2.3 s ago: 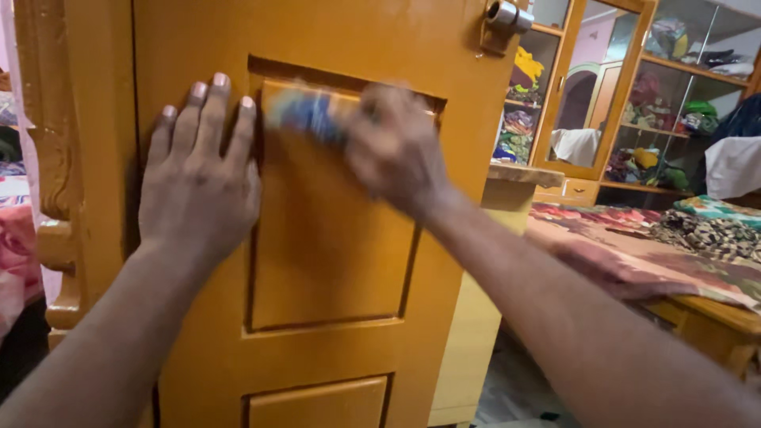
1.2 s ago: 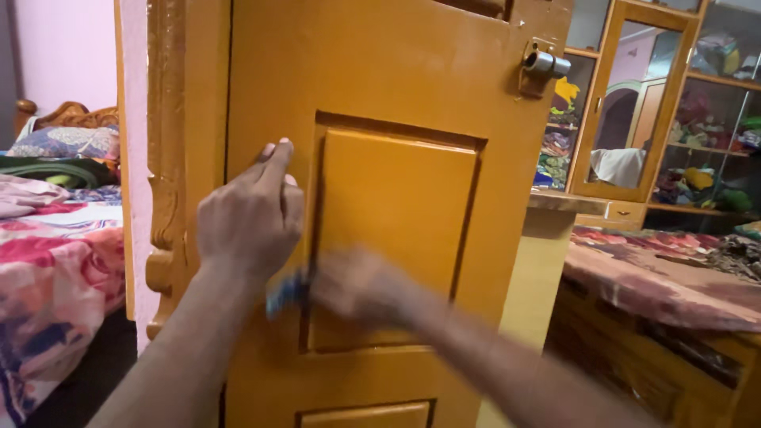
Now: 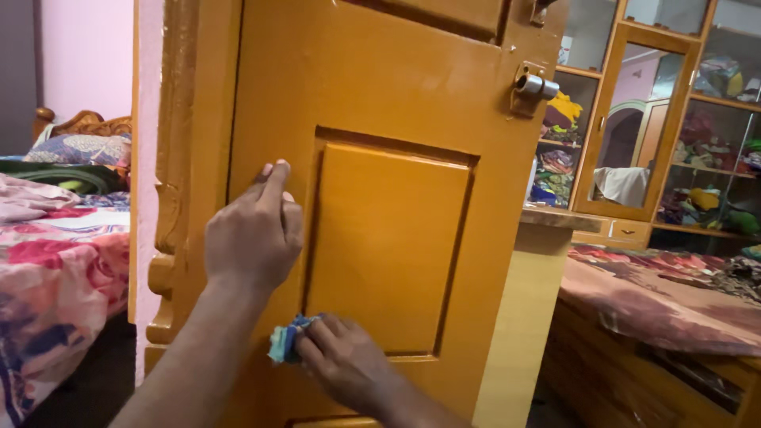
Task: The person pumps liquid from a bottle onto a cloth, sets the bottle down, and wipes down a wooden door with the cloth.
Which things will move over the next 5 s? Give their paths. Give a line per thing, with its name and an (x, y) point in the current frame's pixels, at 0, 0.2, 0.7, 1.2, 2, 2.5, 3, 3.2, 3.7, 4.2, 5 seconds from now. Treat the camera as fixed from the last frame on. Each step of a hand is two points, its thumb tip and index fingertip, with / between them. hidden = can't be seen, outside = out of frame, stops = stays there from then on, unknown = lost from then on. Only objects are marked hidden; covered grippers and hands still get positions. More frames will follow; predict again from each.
blue and teal patterned cloth: (289, 339) (330, 289) (427, 170) (340, 137) (341, 130) (348, 140) (441, 159) (364, 148) (427, 158) (451, 173) (426, 150)
left hand: (282, 196)/(279, 164) (279, 200)/(276, 164) (336, 179)/(325, 154) (335, 165)/(332, 157) (334, 157)/(327, 143) (331, 149)/(326, 145) (331, 151)/(332, 137) (335, 149)/(329, 142) (327, 151)/(330, 138) (321, 149)/(325, 136) (322, 158)/(323, 139)
right hand: (306, 352)/(303, 327) (307, 255)/(317, 251) (444, 171)/(438, 145) (371, 155)/(356, 130) (380, 155)/(366, 127) (354, 156)/(364, 146) (454, 157)/(451, 148) (365, 158)/(366, 148) (431, 158)/(430, 150) (454, 165)/(452, 146) (435, 165)/(439, 148)

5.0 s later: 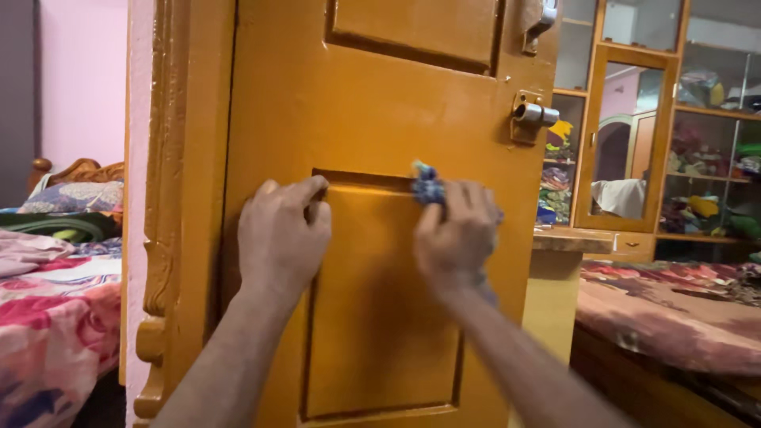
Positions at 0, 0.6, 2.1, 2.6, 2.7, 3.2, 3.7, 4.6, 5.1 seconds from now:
blue and teal patterned cloth: (429, 190) (432, 208) (342, 198) (423, 227) (354, 250) (350, 193) (434, 255) (363, 274) (375, 280)
left hand: (319, 203)/(320, 183) (318, 214)/(322, 186) (324, 220)/(319, 199) (325, 221)/(320, 192) (318, 217)/(314, 191) (315, 216)/(315, 187) (320, 222)/(324, 191) (316, 226)/(307, 213) (314, 225)/(312, 193)
right hand: (440, 205)/(443, 188) (445, 206)/(444, 195) (353, 210)/(350, 185) (364, 210)/(364, 190) (359, 210)/(352, 184) (366, 205)/(363, 187) (435, 199)/(430, 192) (386, 219)/(368, 194) (358, 212)/(351, 189)

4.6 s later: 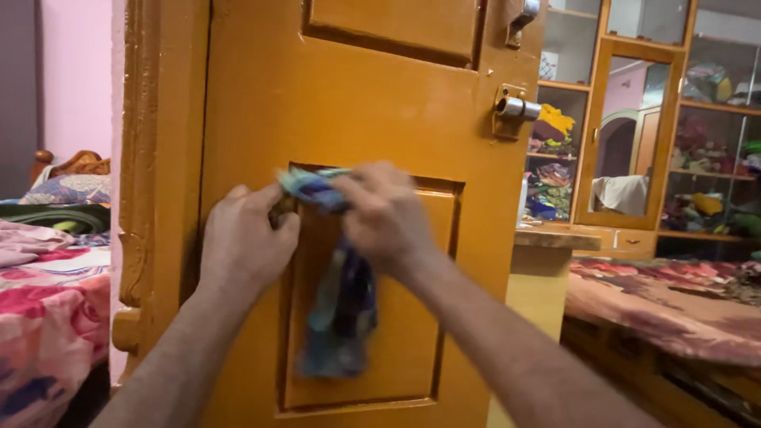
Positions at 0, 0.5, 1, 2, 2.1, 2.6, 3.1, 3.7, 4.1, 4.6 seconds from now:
blue and teal patterned cloth: (337, 262) (349, 266) (394, 239) (344, 270) (348, 303) (359, 361) (425, 347) (370, 174) (363, 201) (358, 231)
left hand: (290, 216)/(281, 205) (287, 215)/(284, 184) (285, 216)/(288, 182) (301, 267)/(285, 241) (311, 307)/(292, 278) (352, 395)/(329, 319) (397, 313)/(392, 307) (335, 213)/(319, 168) (340, 235)/(318, 189) (331, 255)/(310, 206)
right hand: (358, 207)/(338, 182) (330, 200)/(321, 178) (314, 202)/(310, 176) (296, 314)/(296, 269) (307, 352)/(305, 305) (363, 335)/(380, 316) (446, 333)/(389, 348) (373, 170)/(389, 115) (360, 216)/(368, 175) (364, 230)/(367, 207)

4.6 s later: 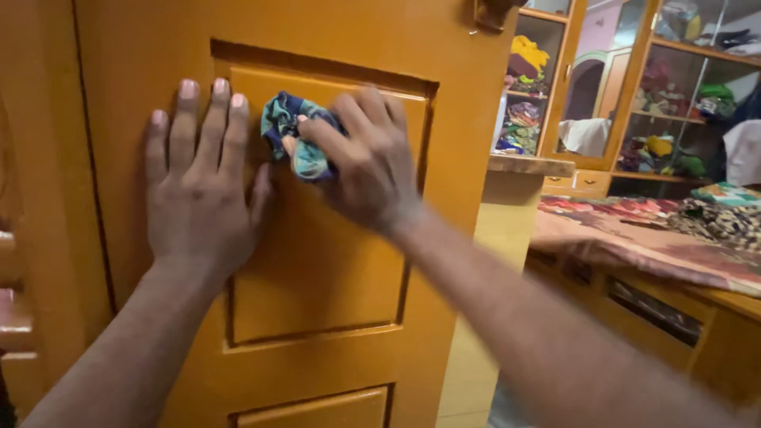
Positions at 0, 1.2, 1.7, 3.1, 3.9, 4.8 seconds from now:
blue and teal patterned cloth: (300, 137) (278, 199) (301, 60) (270, 254) (318, 214) (349, 154)
left hand: (264, 166)/(233, 97) (219, 173)/(196, 114) (217, 176)/(197, 120) (211, 179)/(196, 121) (273, 162)/(252, 100) (283, 178)/(268, 123)
right hand: (308, 135)/(313, 106) (282, 178)/(275, 135) (304, 57)/outside (275, 275)/(250, 245) (347, 219)/(319, 188) (349, 182)/(357, 140)

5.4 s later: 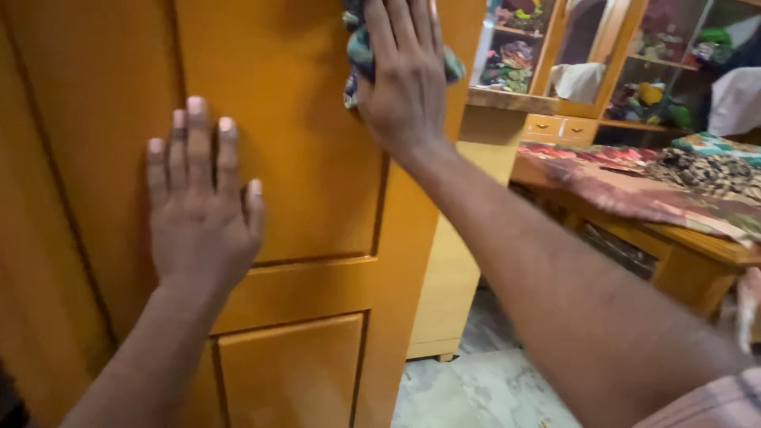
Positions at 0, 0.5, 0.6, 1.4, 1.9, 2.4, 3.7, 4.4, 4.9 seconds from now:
blue and teal patterned cloth: (375, 57) (389, 228) (387, 242) (291, 297) (241, 293) (273, 290) (265, 295) (245, 299) (310, 295)
left hand: (251, 181)/(223, 119) (266, 254)/(244, 194) (254, 280)/(236, 224) (212, 316)/(217, 279) (214, 301)/(223, 289) (215, 295)/(223, 273) (220, 292)/(228, 280) (216, 289)/(222, 277) (206, 297)/(215, 276)
right hand: (368, 77)/(369, 1) (369, 266)/(386, 219) (377, 278)/(388, 234) (326, 305)/(305, 285) (264, 321)/(254, 289) (288, 311)/(284, 278) (288, 303)/(280, 274) (265, 320)/(259, 279) (329, 306)/(328, 270)

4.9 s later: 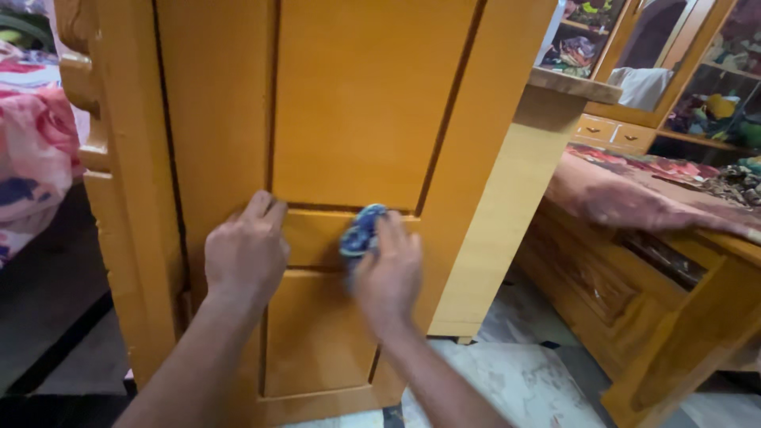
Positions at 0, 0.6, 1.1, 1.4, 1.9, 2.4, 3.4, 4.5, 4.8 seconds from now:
blue and teal patterned cloth: (363, 234) (376, 220) outside (305, 43) outside outside (311, 186) (352, 79) outside
left hand: (271, 225)/(280, 209) (270, 208)/(276, 193) outside outside outside outside outside outside outside
right hand: (378, 247)/(382, 213) (408, 241)/(389, 204) outside (359, 70)/(337, 21) outside outside (339, 190)/(330, 178) (348, 126)/(350, 118) outside

